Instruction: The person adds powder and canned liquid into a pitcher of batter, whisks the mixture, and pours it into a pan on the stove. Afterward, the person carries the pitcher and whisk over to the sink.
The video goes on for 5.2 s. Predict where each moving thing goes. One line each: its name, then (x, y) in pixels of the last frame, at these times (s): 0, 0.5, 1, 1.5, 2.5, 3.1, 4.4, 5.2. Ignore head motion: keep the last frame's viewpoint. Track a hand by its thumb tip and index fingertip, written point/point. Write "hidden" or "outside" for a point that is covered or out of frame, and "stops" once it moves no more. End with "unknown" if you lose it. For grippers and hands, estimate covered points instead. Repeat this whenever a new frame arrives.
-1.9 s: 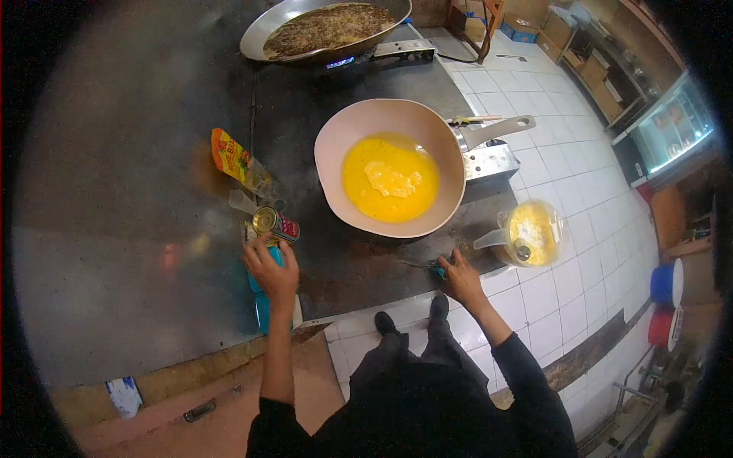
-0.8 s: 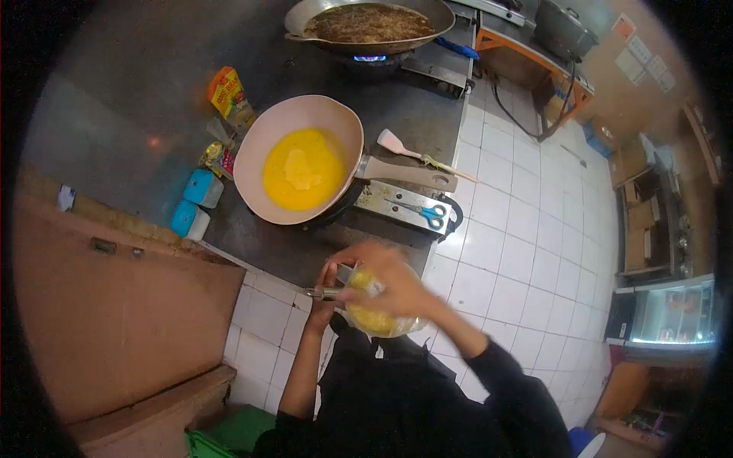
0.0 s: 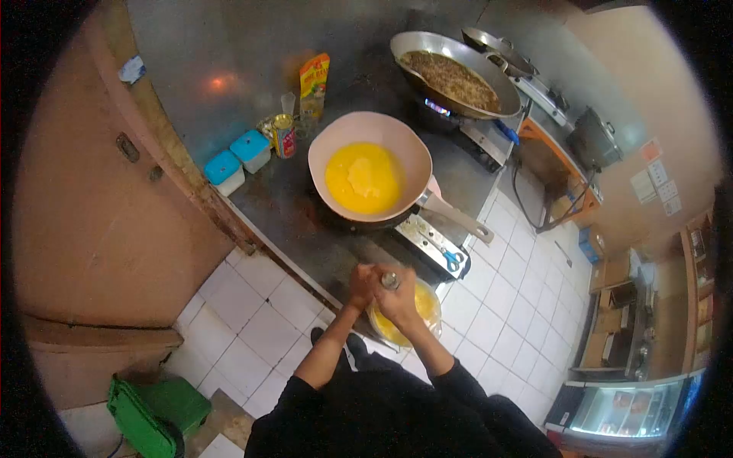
metal whisk: (391, 286) (391, 283) (377, 264) (369, 256) (389, 271) (356, 263) (384, 283) (365, 263)
left hand: (383, 276)/(384, 276) (381, 267)/(375, 261) (379, 269)/(373, 276) unknown
right hand: (360, 271)/(368, 280) (370, 273)/(373, 280) (367, 267)/(375, 275) (367, 263)/(375, 269) (391, 263)/(389, 262) (380, 273)/(385, 276) (383, 277)/(384, 273) (389, 272)/(386, 261)

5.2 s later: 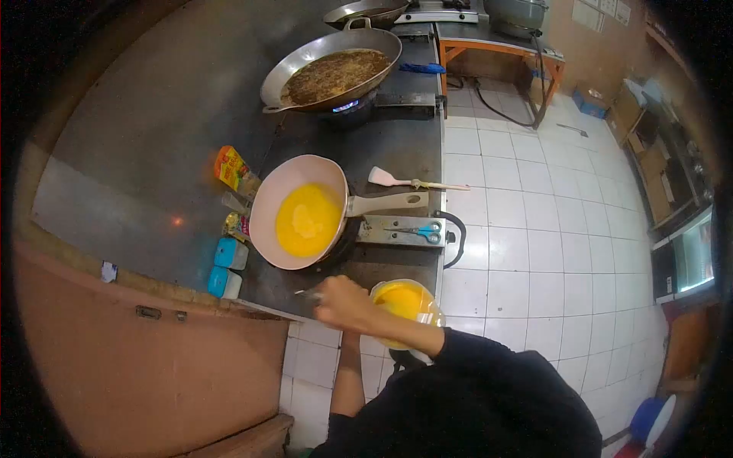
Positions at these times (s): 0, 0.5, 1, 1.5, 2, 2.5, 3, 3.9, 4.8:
metal whisk: (326, 299) (319, 296) (317, 299) (323, 302) (324, 305) (339, 296) (346, 290) (372, 289) (367, 314)
right hand: (327, 304)/(325, 294) (322, 305)/(328, 298) (324, 308)/(331, 303) (326, 307)/(331, 301) (326, 310)/(333, 305) (327, 301)/(338, 302) (331, 301)/(341, 302) (351, 296)/(362, 297) (424, 313)/(434, 310)

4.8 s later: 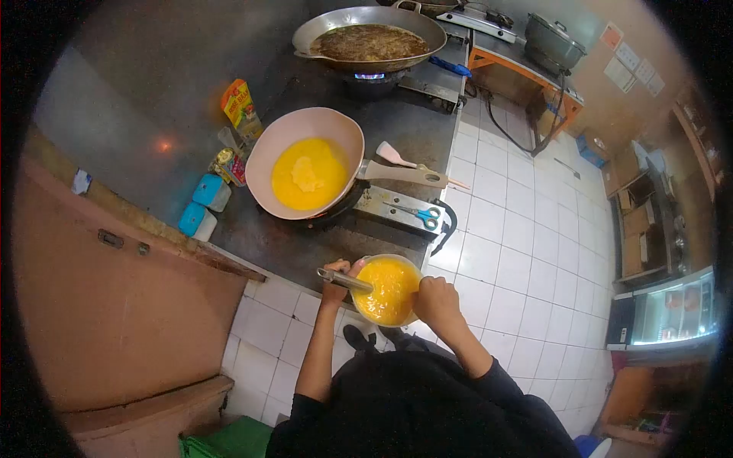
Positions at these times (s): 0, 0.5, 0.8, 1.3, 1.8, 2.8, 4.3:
clear plastic pitcher: (387, 291) (391, 291) (391, 291) (396, 291) (386, 291) (221, 191) (234, 153)
metal whisk: (354, 283) (356, 284) (353, 283) (351, 278) (409, 273) (239, 84) (356, 75)
left hand: (362, 263)/(345, 278) (363, 262)/(349, 278) (361, 262)/(346, 278) (342, 258)/(348, 272) (354, 283)/(352, 292) (178, 191)/(184, 197) (213, 134)/(206, 152)
right hand: (418, 293)/(427, 292) (430, 297)/(426, 295) (430, 303)/(425, 293) (353, 285)/(358, 262) (395, 263)/(405, 275) (228, 37)/(246, 56) (410, 45)/(403, 62)

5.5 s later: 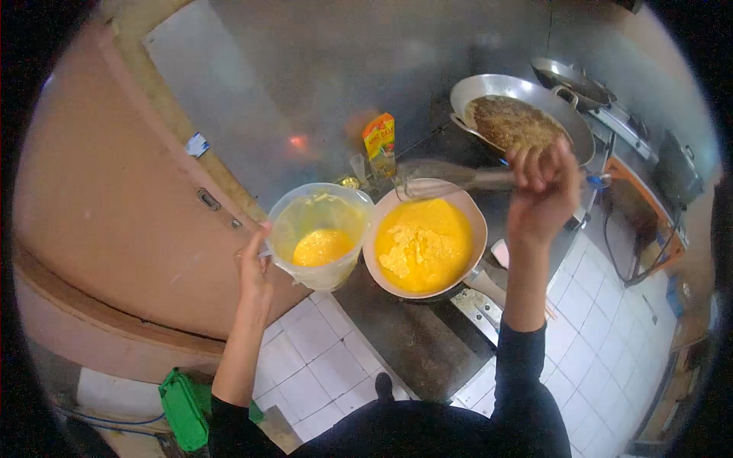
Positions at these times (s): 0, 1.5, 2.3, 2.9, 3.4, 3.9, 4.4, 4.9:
clear plastic pitcher: (320, 237) (392, 385) (428, 387) (412, 374) (394, 375) (371, 370) (340, 264) (366, 218)
metal whisk: (487, 180) (415, 361) (431, 383) (451, 390) (397, 388) (371, 375) (452, 241) (495, 218)
left hand: (263, 227)/(267, 236) (344, 364)/(340, 386) (383, 364)/(373, 382) (372, 367)/(370, 383) (347, 364)/(340, 385) (323, 351)/(313, 375) (307, 238)/(297, 264) (364, 188)/(333, 201)
right hand: (563, 143)/(551, 179) (392, 357)/(396, 366) (437, 367)/(440, 370) (425, 386)/(428, 390) (378, 379)/(390, 385) (354, 353)/(365, 360) (491, 197)/(497, 226) (525, 189)/(525, 215)

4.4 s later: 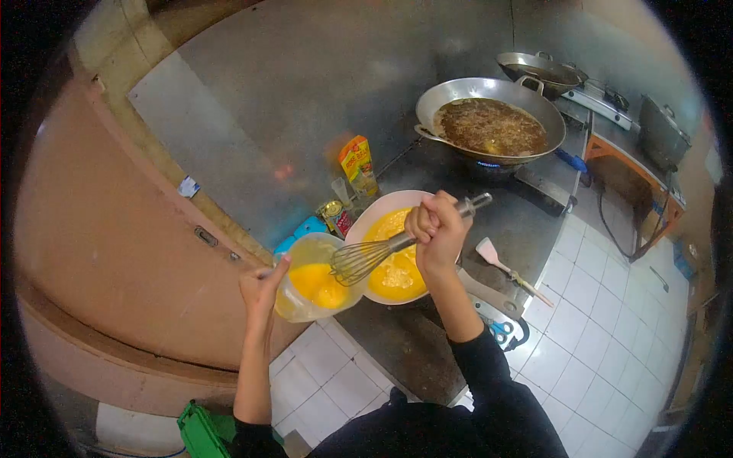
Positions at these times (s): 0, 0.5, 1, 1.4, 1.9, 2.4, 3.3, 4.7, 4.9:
clear plastic pitcher: (317, 278) (338, 235) (353, 216) (360, 211) (380, 207) (381, 194) (360, 214) (355, 227) (346, 222)
metal whisk: (401, 242) (448, 215) (468, 221) (456, 222) (434, 246) (480, 270) (469, 294) (429, 268) (431, 270)
left hand: (285, 258)/(280, 282) (333, 209)/(307, 224) (353, 202)/(329, 203) (354, 196)/(327, 198) (398, 217)/(374, 217) (399, 228)/(376, 230) (378, 247)/(357, 251) (378, 239)/(353, 240) (381, 239)/(356, 238)
right hand: (430, 196)/(443, 222) (473, 182)/(478, 207) (512, 199)/(505, 219) (506, 208)/(495, 224) (463, 237)/(452, 252) (517, 263)/(504, 281) (502, 289)/(488, 303) (478, 261)/(467, 271) (475, 262)/(464, 271)

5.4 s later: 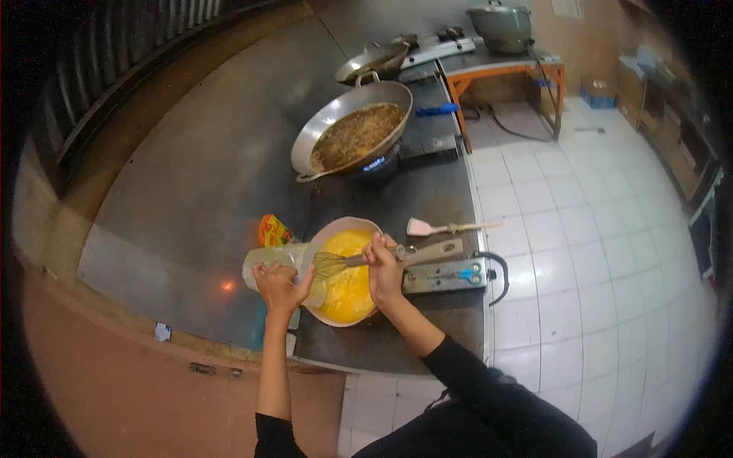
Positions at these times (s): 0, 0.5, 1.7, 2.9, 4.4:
clear plastic pitcher: (282, 271) (286, 273) (279, 263) (270, 349) outside
metal whisk: (359, 260) (352, 260) (379, 256) (231, 411) hidden
left hand: (307, 269)/(293, 278) (305, 265)/(288, 273) (310, 266)/(293, 278) (248, 405)/(246, 396) unknown
right hand: (382, 232)/(381, 248) (374, 233)/(373, 251) (394, 231)/(395, 253) (231, 432)/(215, 406) (609, 384)/(608, 388)

